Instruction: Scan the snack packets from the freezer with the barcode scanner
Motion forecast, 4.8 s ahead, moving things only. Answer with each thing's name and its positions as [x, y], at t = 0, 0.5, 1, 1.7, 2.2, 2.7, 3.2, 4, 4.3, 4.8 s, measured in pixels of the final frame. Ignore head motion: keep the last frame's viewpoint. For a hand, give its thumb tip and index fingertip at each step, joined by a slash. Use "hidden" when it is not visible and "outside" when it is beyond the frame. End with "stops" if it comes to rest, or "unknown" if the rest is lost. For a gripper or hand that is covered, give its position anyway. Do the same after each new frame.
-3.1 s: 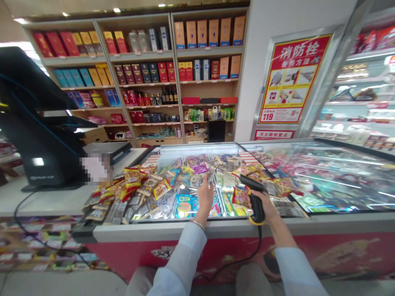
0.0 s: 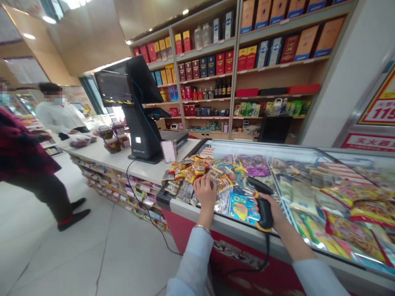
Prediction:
black and yellow barcode scanner: [264, 205] [264, 204] [264, 204] [264, 205] [263, 205] [305, 208] outside outside outside outside
yellow and red snack packet: [351, 238] [351, 238] [351, 238] [351, 238] [351, 238] [351, 238] [351, 238] [349, 232] [330, 202] [291, 183]
left hand: [211, 180]/[210, 174] [209, 183]/[211, 177] [210, 184]/[211, 179] [210, 182]/[210, 179] [210, 185]/[210, 182] [230, 181]/[229, 179] [341, 212]/[343, 206] [337, 236]/[336, 212] [325, 210]/[313, 192] [298, 192]/[276, 177]
right hand: [256, 193]/[255, 196] [258, 193]/[258, 197] [257, 193]/[255, 196] [257, 193]/[257, 196] [258, 193]/[256, 197] [300, 194]/[295, 197] outside outside outside outside

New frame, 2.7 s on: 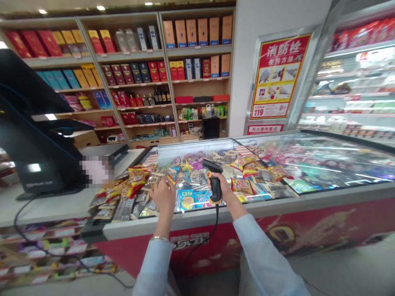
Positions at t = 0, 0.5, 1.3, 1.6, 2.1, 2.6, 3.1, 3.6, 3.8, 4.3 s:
black and yellow barcode scanner: [215, 182] [278, 180] [280, 184] [274, 181] [264, 185] [262, 189] [261, 188] [230, 183] [215, 182] hidden
yellow and red snack packet: [243, 186] [243, 186] [240, 187] [231, 173] [209, 168] [211, 169] [212, 168] [172, 164] [153, 166] [156, 175]
left hand: [167, 182]/[168, 180] [235, 177]/[236, 173] [237, 192]/[236, 178] [229, 179]/[225, 169] [215, 172]/[202, 166] [216, 172]/[203, 166] [216, 172]/[204, 165] [178, 168]/[163, 163] [159, 169]/[146, 165] [164, 176]/[160, 170]
right hand: [211, 174]/[210, 176] [275, 171]/[273, 172] [277, 176]/[275, 179] [271, 172]/[270, 176] [258, 178]/[258, 182] [255, 182]/[257, 182] [254, 181]/[255, 183] [226, 176]/[226, 178] [210, 175]/[211, 178] unknown

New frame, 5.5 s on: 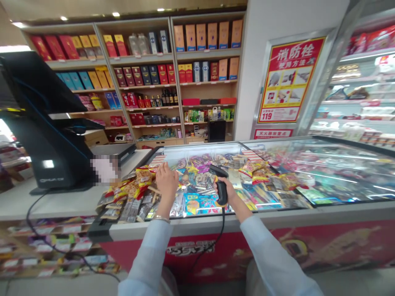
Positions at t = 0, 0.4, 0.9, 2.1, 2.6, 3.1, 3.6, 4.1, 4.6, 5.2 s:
black and yellow barcode scanner: [221, 187] [271, 181] [280, 186] [278, 185] [243, 191] [232, 197] [232, 199] [232, 196] [209, 184] [203, 187]
yellow and red snack packet: [249, 168] [249, 168] [249, 167] [241, 157] [203, 167] [195, 171] [196, 173] [197, 171] [162, 159] [160, 173]
left hand: [174, 170]/[167, 162] [224, 162]/[220, 154] [251, 175]/[250, 165] [239, 159]/[236, 152] [196, 166]/[205, 168] [193, 170]/[196, 168] [193, 173]/[196, 172] [194, 170]/[197, 170] [163, 161]/[157, 159] [170, 177]/[168, 170]
right hand: [217, 178]/[217, 182] [268, 173]/[267, 177] [278, 177]/[276, 182] [276, 176]/[275, 181] [238, 181]/[238, 184] [226, 187]/[227, 193] [227, 188]/[227, 193] [227, 187]/[227, 192] [205, 176]/[205, 180] [199, 179]/[199, 182]

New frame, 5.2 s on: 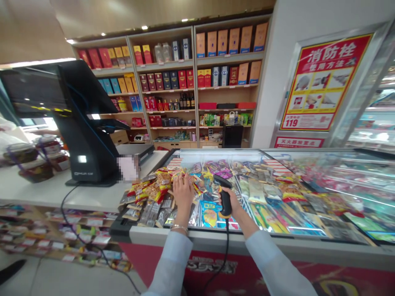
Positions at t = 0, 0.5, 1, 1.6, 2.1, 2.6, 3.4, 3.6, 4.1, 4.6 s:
black and yellow barcode scanner: [225, 197] [224, 197] [285, 185] [296, 192] [296, 192] [287, 194] [264, 201] [254, 200] [232, 209] [266, 211]
yellow and red snack packet: [179, 177] [181, 175] [187, 180] [187, 180] [187, 180] [187, 180] hidden hidden hidden hidden
clear packet of dark snack: hidden hidden hidden [239, 166] [244, 167] [228, 154] [203, 151] [184, 152] [167, 169] hidden
left hand: [190, 183]/[188, 174] [193, 180]/[190, 170] [236, 159]/[236, 152] [241, 170]/[237, 161] [246, 165]/[242, 163] [227, 158]/[225, 153] [205, 155]/[201, 149] [186, 153]/[180, 145] [174, 167]/[170, 165] [168, 169]/[164, 167]
right hand: [221, 187]/[220, 191] [220, 186]/[221, 191] [280, 175]/[280, 179] [292, 182]/[292, 189] [292, 182]/[294, 189] [282, 182]/[281, 187] [255, 190]/[256, 197] [247, 189]/[247, 193] [228, 198]/[227, 203] unknown

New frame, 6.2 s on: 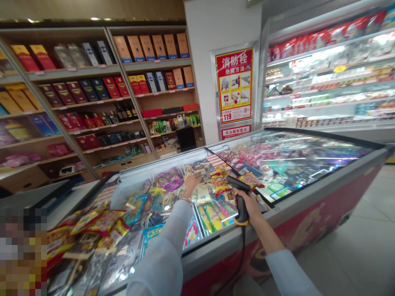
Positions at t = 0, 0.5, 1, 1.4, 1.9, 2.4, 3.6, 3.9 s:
black and yellow barcode scanner: [241, 201] [241, 202] [226, 202] [179, 230] [166, 237] [155, 238] [126, 257] [124, 258]
clear packet of dark snack: [199, 175] [196, 175] [169, 171] [130, 195] [124, 200] [76, 206] hidden hidden
left hand: [202, 176]/[198, 180] [195, 176]/[195, 180] [166, 172]/[167, 177] [130, 198]/[127, 207] [125, 202]/[126, 209] [79, 206]/[83, 209] [69, 266]/[72, 250] [70, 266]/[67, 253]
right hand: [235, 190]/[237, 194] [235, 190]/[237, 195] [219, 192]/[222, 197] [169, 220]/[174, 223] [155, 228]/[162, 237] [144, 227]/[149, 229] [119, 243]/[123, 249] [119, 244]/[121, 248]

